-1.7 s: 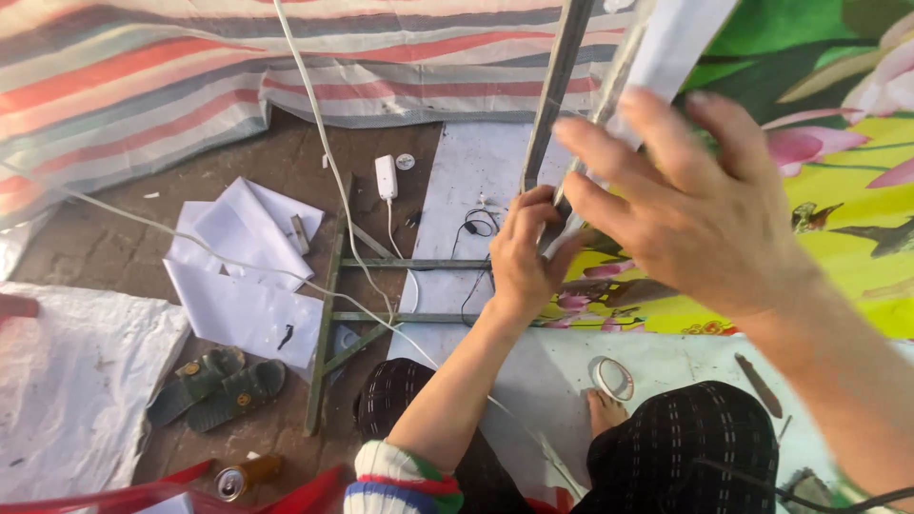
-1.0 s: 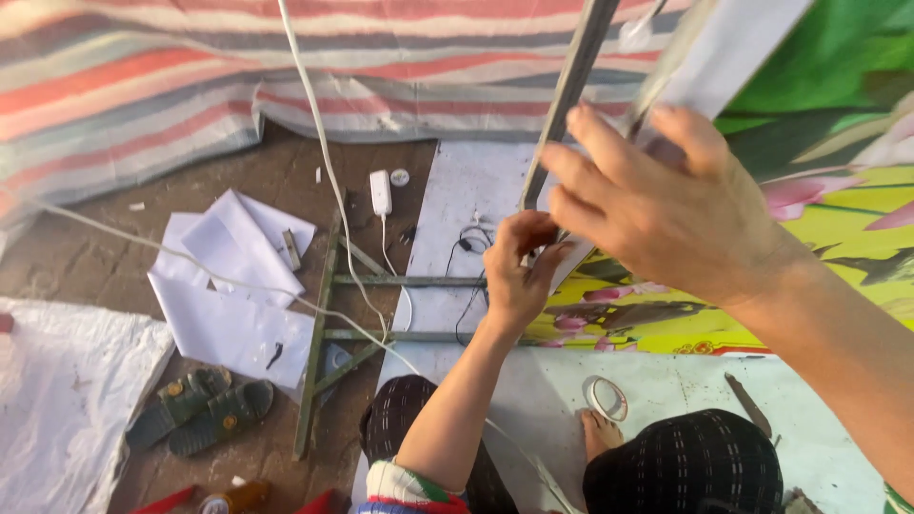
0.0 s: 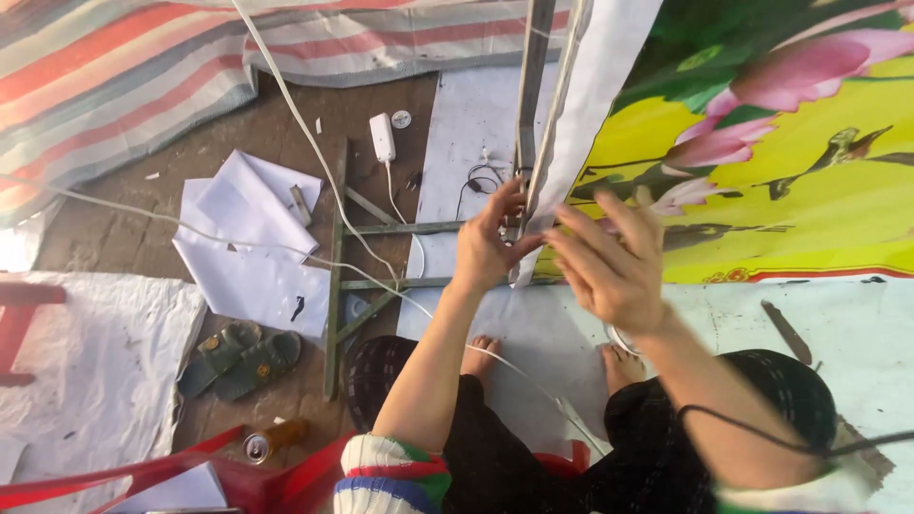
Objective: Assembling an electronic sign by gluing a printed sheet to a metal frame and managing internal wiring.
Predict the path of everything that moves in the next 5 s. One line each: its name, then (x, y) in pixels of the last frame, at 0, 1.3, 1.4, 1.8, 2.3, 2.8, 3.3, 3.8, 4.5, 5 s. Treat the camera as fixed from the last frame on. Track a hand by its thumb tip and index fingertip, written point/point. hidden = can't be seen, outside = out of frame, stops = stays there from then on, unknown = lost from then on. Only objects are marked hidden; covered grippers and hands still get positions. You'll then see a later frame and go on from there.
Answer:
metal-framed sign with yellow lotus print: (743, 143) (705, 167) (703, 164) (721, 162) (766, 184) (782, 193) (795, 128) (810, 159) (757, 185) (748, 185)
left hand: (539, 230)/(515, 181) (530, 254)/(517, 244) (530, 253)/(518, 242) (558, 242)/(530, 179) (609, 83)/(584, 45) (607, 18)/outside outside outside (558, 83)/(521, 26) (645, 73)/outside
right hand: (552, 253)/(545, 227) (524, 227)/(566, 250) (524, 233)/(562, 254) (538, 281)/(561, 303) (545, 314)/(546, 322) (555, 305)/(551, 308) (551, 309)/(552, 296) (551, 294)/(549, 293) (539, 285)/(561, 298) (529, 252)/(540, 263)

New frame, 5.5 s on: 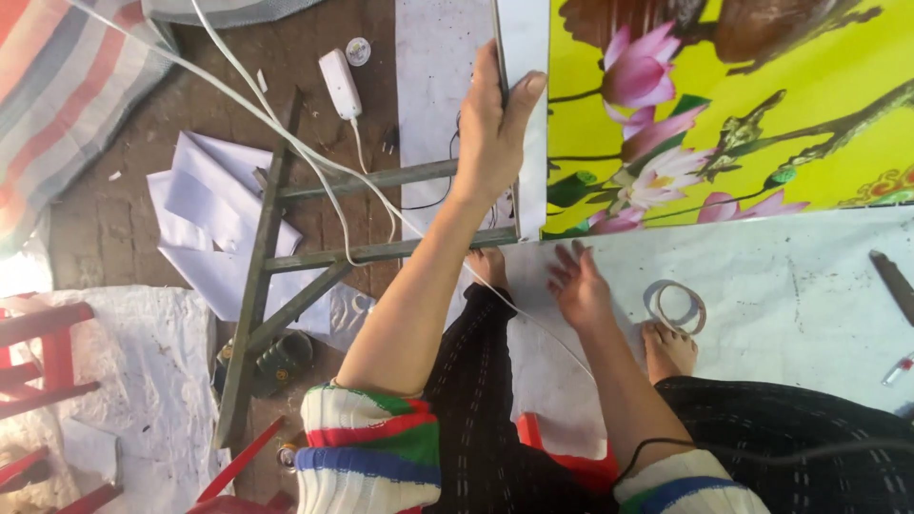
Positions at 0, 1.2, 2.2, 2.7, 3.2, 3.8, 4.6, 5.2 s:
metal-framed sign with yellow lotus print: (714, 107) (715, 118) (778, 29) (752, 12) (779, 9) (767, 19) (764, 84) (809, 87)
left hand: (539, 82)/(521, 43) (533, 215)/(519, 201) (512, 138)/(511, 139) (506, 137)/(487, 132) (510, 125)/(493, 118) (442, 64)/(438, 51) (496, 28)/(512, 40) outside
right hand: (588, 252)/(571, 241) (528, 251)/(546, 267) (720, 208)/(693, 208) (714, 204)/(690, 206) (688, 201)/(670, 209) (684, 224)/(667, 225) (545, 283)/(547, 288) (533, 324)/(534, 303)

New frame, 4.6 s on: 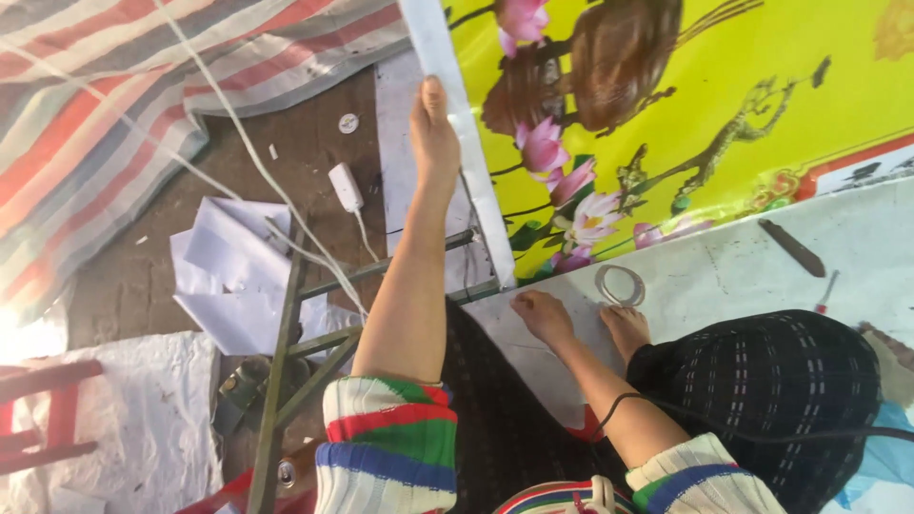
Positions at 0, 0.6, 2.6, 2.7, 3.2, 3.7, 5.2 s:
metal-framed sign with yellow lotus print: (657, 114) (694, 114) (628, 111) (620, 122) (688, 130) (673, 116) (643, 159)
blue and orange screwdriver: hidden hidden (775, 472) (761, 484) outside outside (549, 347)
left hand: (432, 88)/(450, 94) (446, 52)/(455, 46) (420, 31)/(429, 5) (397, 21)/(404, 4) (406, 50)/(420, 43) (426, 128)/(419, 113) (506, 250)/(478, 207)
right hand: (516, 302)/(519, 307) (501, 339)/(501, 320) (772, 475)/(770, 482) (766, 477)/(756, 489) (895, 513)/(881, 505) outside (556, 364)/(555, 369)

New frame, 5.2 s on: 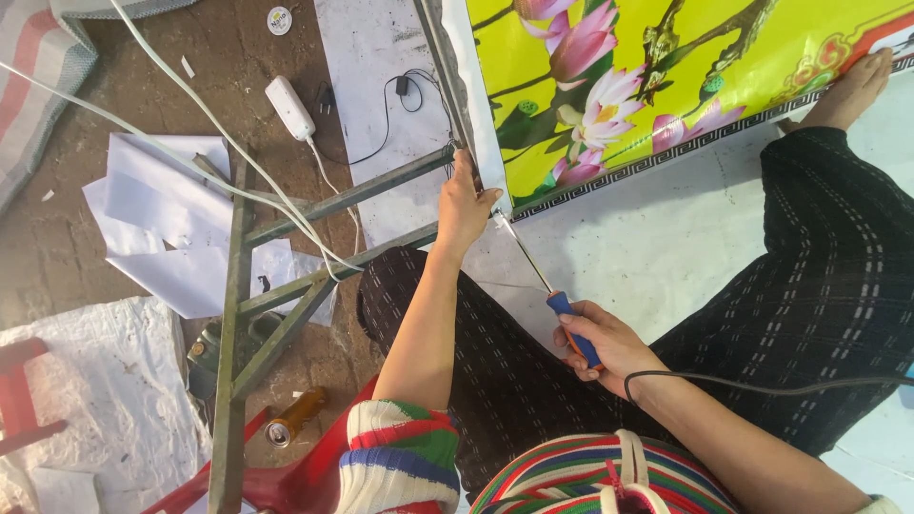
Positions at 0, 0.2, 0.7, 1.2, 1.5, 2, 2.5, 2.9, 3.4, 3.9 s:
metal-framed sign with yellow lotus print: (650, 79) (647, 80) (652, 82) (664, 70) (698, 109) (662, 118) (652, 106) stops
blue and orange screwdriver: (556, 297) (555, 298) (558, 296) (563, 294) (571, 323) (571, 323) (558, 324) stops
left hand: (498, 195)/(463, 149) (498, 194)/(462, 147) (499, 195)/(463, 147) (501, 208)/(464, 163) (487, 106)/(481, 98) (473, 109)/(486, 114) (496, 123)/(476, 108) (496, 117)/(478, 101) stops
right hand: (565, 314)/(562, 318) (566, 314)/(565, 319) (570, 311)/(570, 320) (574, 316)/(586, 308) (592, 337)/(582, 333) (592, 339)/(578, 319) (571, 349)/(563, 322) (569, 342)/(562, 313) (579, 332)/(565, 327) (576, 339)/(569, 321)

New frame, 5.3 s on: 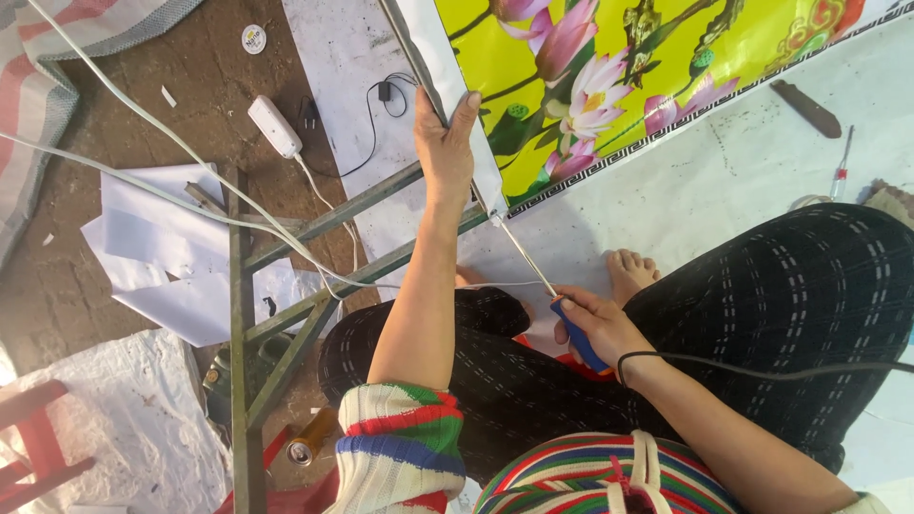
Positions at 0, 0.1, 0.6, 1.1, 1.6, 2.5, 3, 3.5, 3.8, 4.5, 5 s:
right hand: (566, 303)/(548, 293) (566, 303)/(546, 293) (564, 302)/(545, 291) (567, 300)/(548, 290) (566, 292)/(561, 310) (563, 316)/(558, 278) (572, 301)/(560, 294) (568, 318)/(555, 287) (584, 298)/(560, 274) (563, 318)/(545, 272) (579, 299)/(559, 294)

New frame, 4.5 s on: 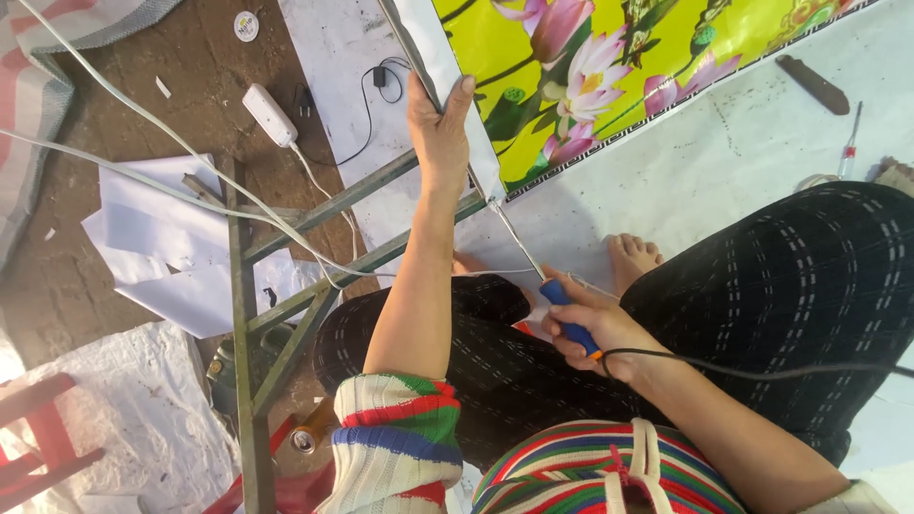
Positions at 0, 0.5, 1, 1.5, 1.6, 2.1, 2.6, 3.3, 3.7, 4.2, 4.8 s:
blue and orange screwdriver: (547, 283) (552, 282) (551, 281) (554, 281) stops
right hand: (560, 310)/(541, 264) (576, 291)/(556, 285) (574, 294)/(557, 279) (578, 305)/(564, 272) (579, 298)/(559, 279) (585, 283)/(560, 267) (569, 297)/(567, 256) (568, 303)/(564, 267) (567, 309)/(563, 266) (577, 301)/(567, 266) (578, 297)/(570, 278)

